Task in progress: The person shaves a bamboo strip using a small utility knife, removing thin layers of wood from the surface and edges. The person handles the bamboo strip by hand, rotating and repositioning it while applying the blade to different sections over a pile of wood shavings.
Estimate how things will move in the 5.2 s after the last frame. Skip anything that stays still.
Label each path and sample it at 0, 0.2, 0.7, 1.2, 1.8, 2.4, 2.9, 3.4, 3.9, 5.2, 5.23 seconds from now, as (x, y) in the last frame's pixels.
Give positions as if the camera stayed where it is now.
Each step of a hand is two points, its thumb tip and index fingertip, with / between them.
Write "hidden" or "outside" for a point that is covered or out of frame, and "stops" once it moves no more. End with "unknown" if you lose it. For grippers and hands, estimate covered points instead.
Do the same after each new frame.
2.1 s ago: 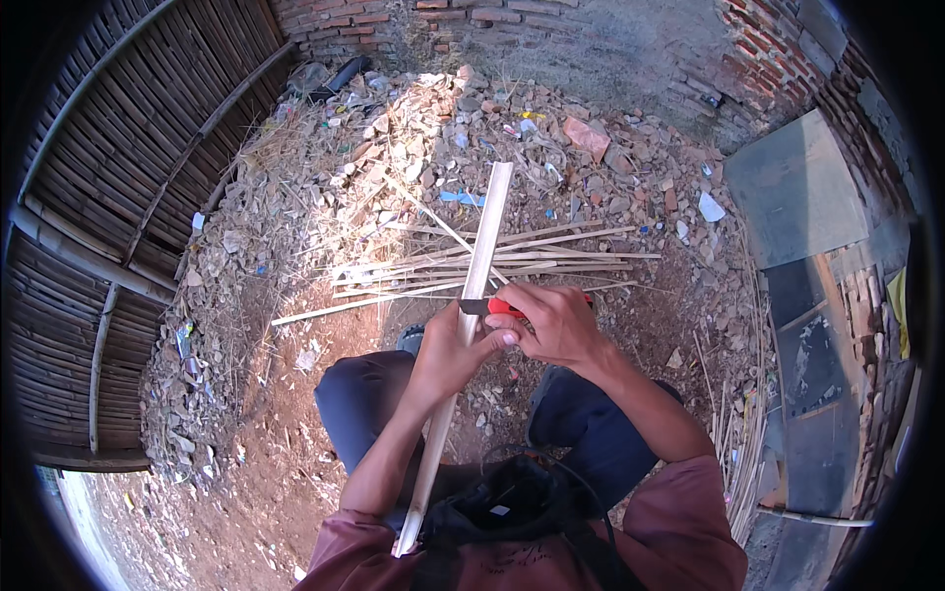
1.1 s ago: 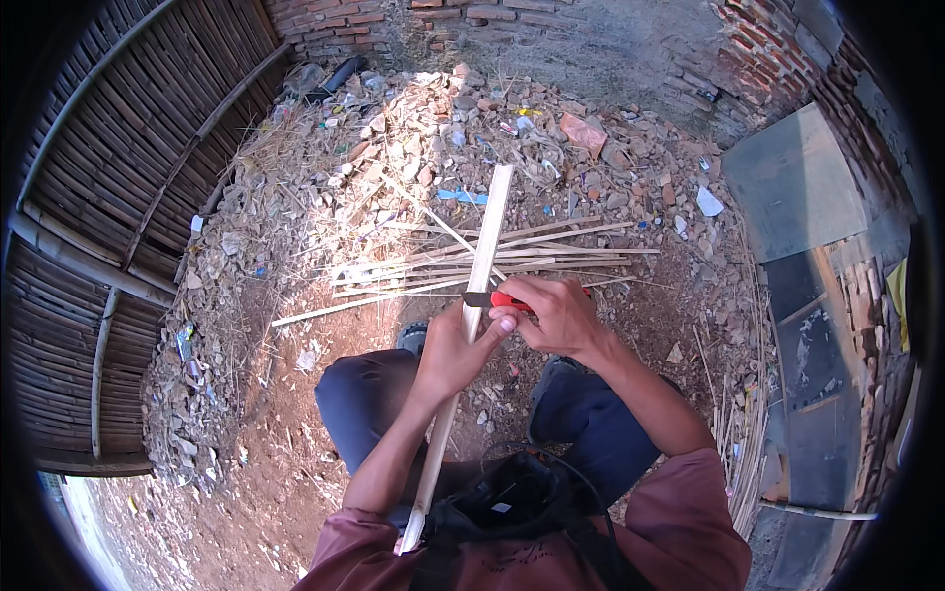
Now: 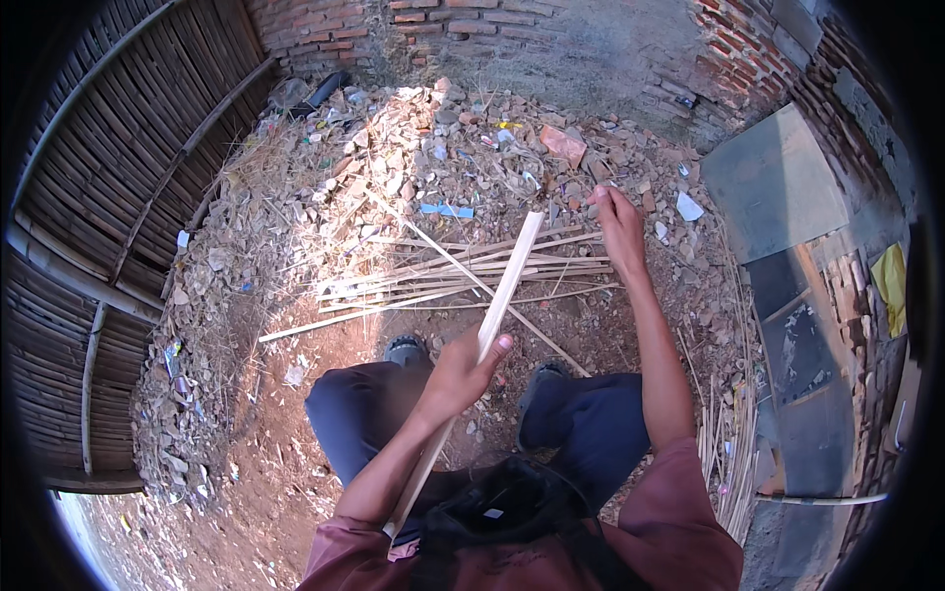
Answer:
red utility knife: (602, 201) (568, 220) (505, 283) (489, 313) (487, 319) (487, 316) (490, 299) (599, 196) (549, 257) stops
flat bamboo strip: (465, 372) (456, 368) (452, 364) (444, 370) (442, 371) (444, 372) (449, 370) (456, 368) (462, 359) (462, 369) (461, 370)
left hand: (513, 335)/(500, 348) (478, 315)/(478, 349) (478, 313)/(489, 322) (493, 329)/(487, 323) (495, 331)/(487, 319) (495, 334)/(481, 320) (487, 315)/(481, 319) (498, 323)/(486, 329) (472, 303)/(483, 347) (506, 354)/(494, 347) (506, 354)/(496, 347)
right hand: (598, 187)/(591, 200) (573, 211)/(557, 226) (492, 298)/(503, 285) (482, 328)/(485, 312) (480, 334)/(485, 319) (478, 329)/(486, 318) (478, 309)/(489, 298) (594, 194)/(592, 204) (525, 233)/(515, 233) (527, 253)/(514, 224) (526, 255)/(512, 227)

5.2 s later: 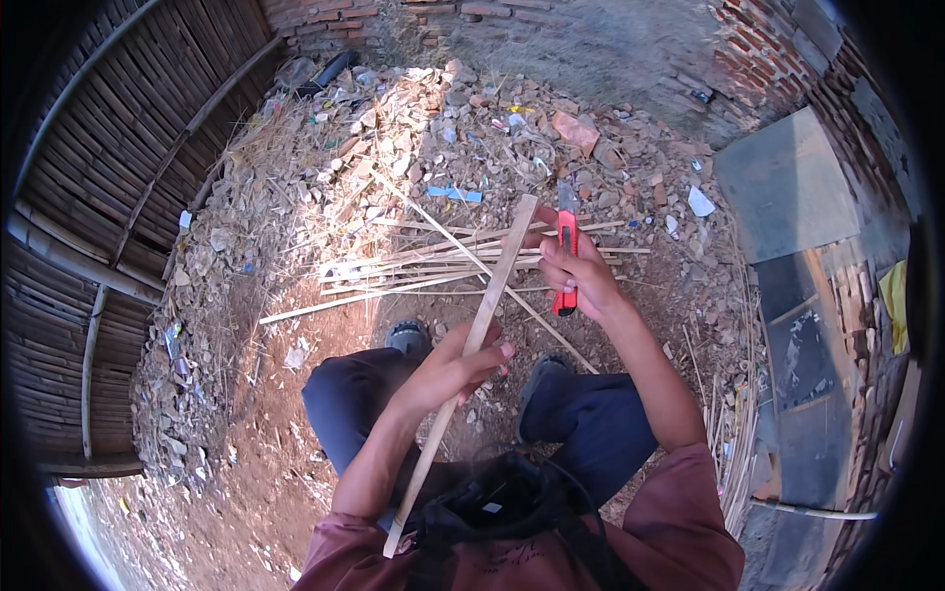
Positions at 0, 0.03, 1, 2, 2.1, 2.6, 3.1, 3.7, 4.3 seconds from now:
red utility knife: (567, 254) (565, 255) (541, 259) (623, 247) (654, 252) (629, 220) (549, 281) (523, 282) (533, 276)
flat bamboo strip: (467, 362) (466, 363) (470, 350) (458, 319) (460, 270) (407, 120) (464, 159) (541, 207) (531, 194)
left hand: (512, 349)/(500, 339) (513, 349)/(502, 340) (477, 305)/(489, 329) (431, 355)/(449, 316) (408, 299)/(436, 261) (382, 115)/(393, 101) (449, 150)/(471, 136) (458, 288)/(473, 297) (484, 356)/(491, 354)
right hand: (541, 244)/(528, 213) (539, 246)/(526, 216) (499, 266)/(493, 250) (576, 239)/(571, 217) (606, 252)/(598, 221) (607, 201)/(582, 190) (509, 312)/(477, 269) (484, 291)/(487, 278) (515, 252)/(490, 237)

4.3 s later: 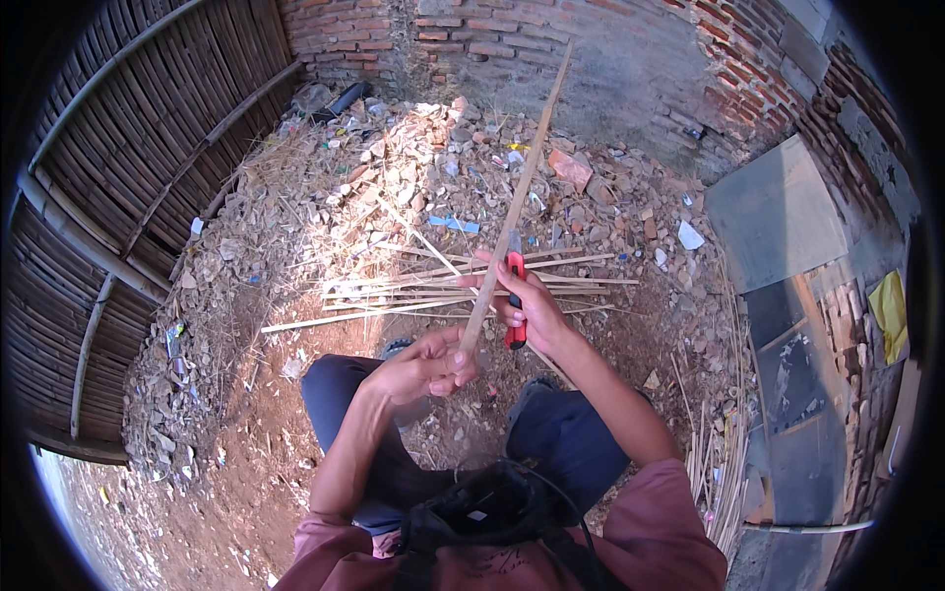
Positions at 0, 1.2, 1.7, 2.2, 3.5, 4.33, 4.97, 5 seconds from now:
red utility knife: (515, 288) (485, 310) (476, 314) (476, 314) (504, 293) (497, 284) (587, 250) (588, 247)
flat bamboo strip: (514, 214) (462, 183) (488, 187) (505, 189) (520, 201) (502, 192) (572, 232) (570, 229)
left hand: (468, 353)/(474, 354) (498, 344)/(462, 307) (493, 337)/(479, 319) (491, 337)/(480, 332) (491, 330)/(476, 330) (479, 328)/(459, 324) (506, 353)/(485, 364) (506, 350)/(486, 367)
right hand: (499, 264)/(479, 254) (473, 322)/(486, 306) (474, 324)/(479, 310) (476, 324)/(478, 310) (490, 300)/(504, 290) (488, 281)/(501, 276) (605, 211)/(564, 211) (612, 209)/(568, 206)

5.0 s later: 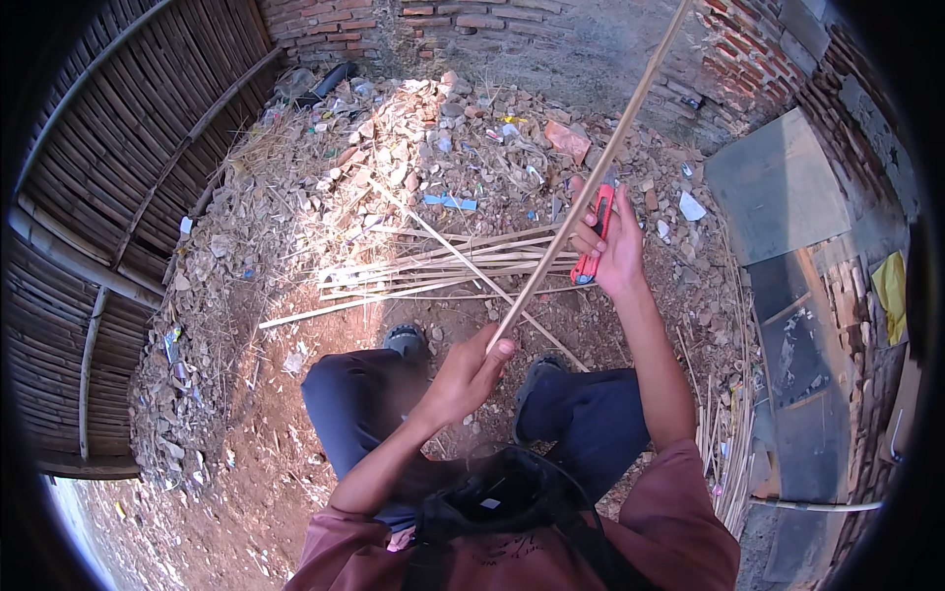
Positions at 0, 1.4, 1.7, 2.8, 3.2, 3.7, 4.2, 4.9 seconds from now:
red utility knife: (596, 226) (546, 245) (543, 250) (495, 344) (494, 345) (499, 328) (527, 289) (669, 246)
flat bamboo strip: (579, 208) (547, 214) (553, 219) (475, 379) (472, 379) (477, 358) (517, 328) (444, 189)
left hand: (517, 341)/(496, 358) (483, 316)/(476, 331) (486, 319)/(476, 339) (462, 410)/(468, 411) (463, 423)/(465, 407) (473, 436)/(464, 402) (453, 402)/(438, 379) (347, 282)/(329, 270)
right hand: (621, 185)/(574, 183) (524, 235)/(510, 221) (517, 241)/(508, 233) (474, 337)/(460, 335) (471, 337)/(458, 335) (476, 321)/(460, 308) (502, 283)/(492, 282) (660, 222)/(652, 202)

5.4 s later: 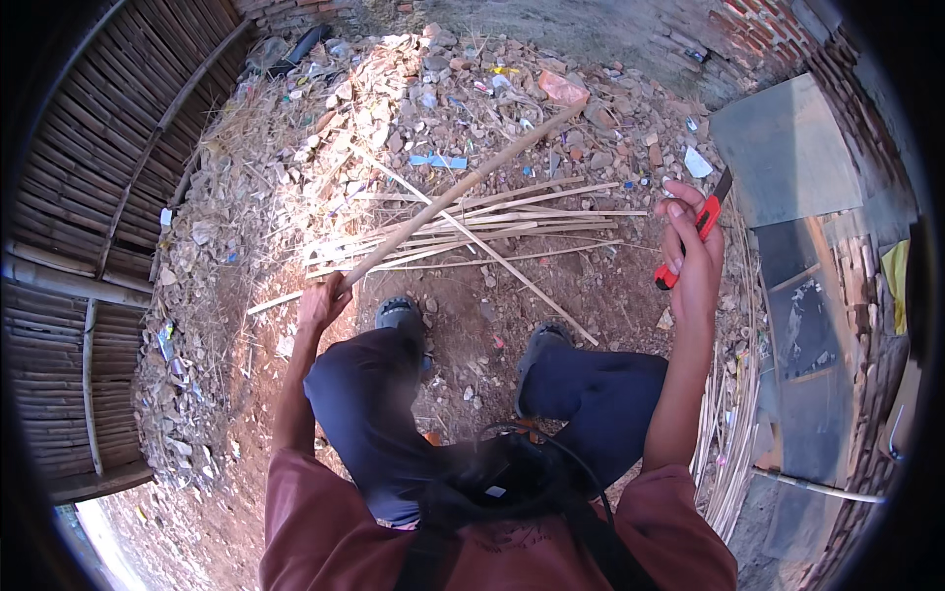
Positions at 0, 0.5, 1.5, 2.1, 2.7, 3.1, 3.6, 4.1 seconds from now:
red utility knife: (700, 226) (684, 234) (655, 254) (659, 275) (653, 272) (649, 274) stops
flat bamboo strip: (450, 195) (472, 249) (482, 293) stops
long thin bamboo strip: (470, 235) (470, 235) (470, 235) (470, 235) (454, 261) (453, 270) (452, 283) (452, 283)
left hand: (349, 290)/(338, 281) (370, 296)/(366, 279) (454, 205)/(457, 203) (456, 232)/(449, 211) (449, 229)/(453, 220) (455, 257)/(450, 243) (447, 230)/(449, 219) (443, 208)/(444, 206)
right hand: (674, 208)/(668, 185) (651, 220)/(646, 201) (624, 252)/(624, 231) (632, 279)/(638, 255) (627, 282)/(634, 255) (623, 283)/(632, 259) stops

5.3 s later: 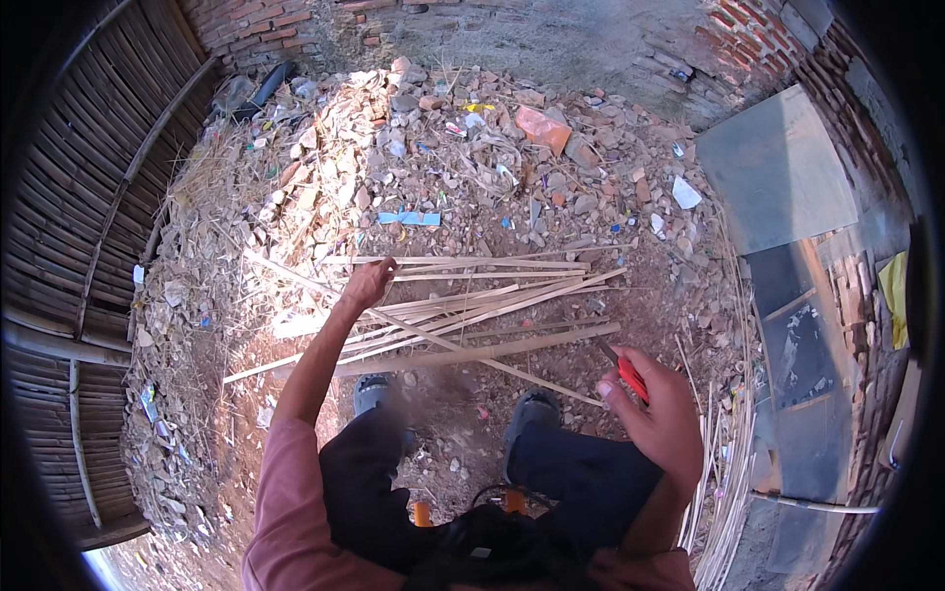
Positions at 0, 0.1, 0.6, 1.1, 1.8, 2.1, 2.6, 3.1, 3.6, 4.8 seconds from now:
red utility knife: (631, 377) (636, 372) (631, 323) (635, 320) (579, 402) (623, 335) (665, 354) (682, 345) (591, 418) (497, 468)
bamboo strip with a knot: (443, 262) (428, 248) (252, 63) (171, 223) (225, 286) (263, 396) (375, 478) (397, 495) (453, 394) (441, 387)
left hand: (390, 275)/(391, 267) (376, 264)/(375, 264) (290, 171)/(300, 167) (224, 290)/(242, 276) (350, 376)/(343, 355) (361, 404)/(360, 401) (414, 506)/(463, 480) (369, 535)/(341, 515) (425, 524)/(413, 510) (413, 528)/(424, 537)
right hand: (604, 390)/(613, 354) (610, 386)/(621, 353) (603, 324)/(609, 297) (605, 327)/(603, 301) (531, 449)/(529, 397) (575, 376)/(593, 337) (623, 366)/(641, 332) (636, 363)/(656, 312) (538, 437)/(578, 379) (484, 488)/(491, 455)

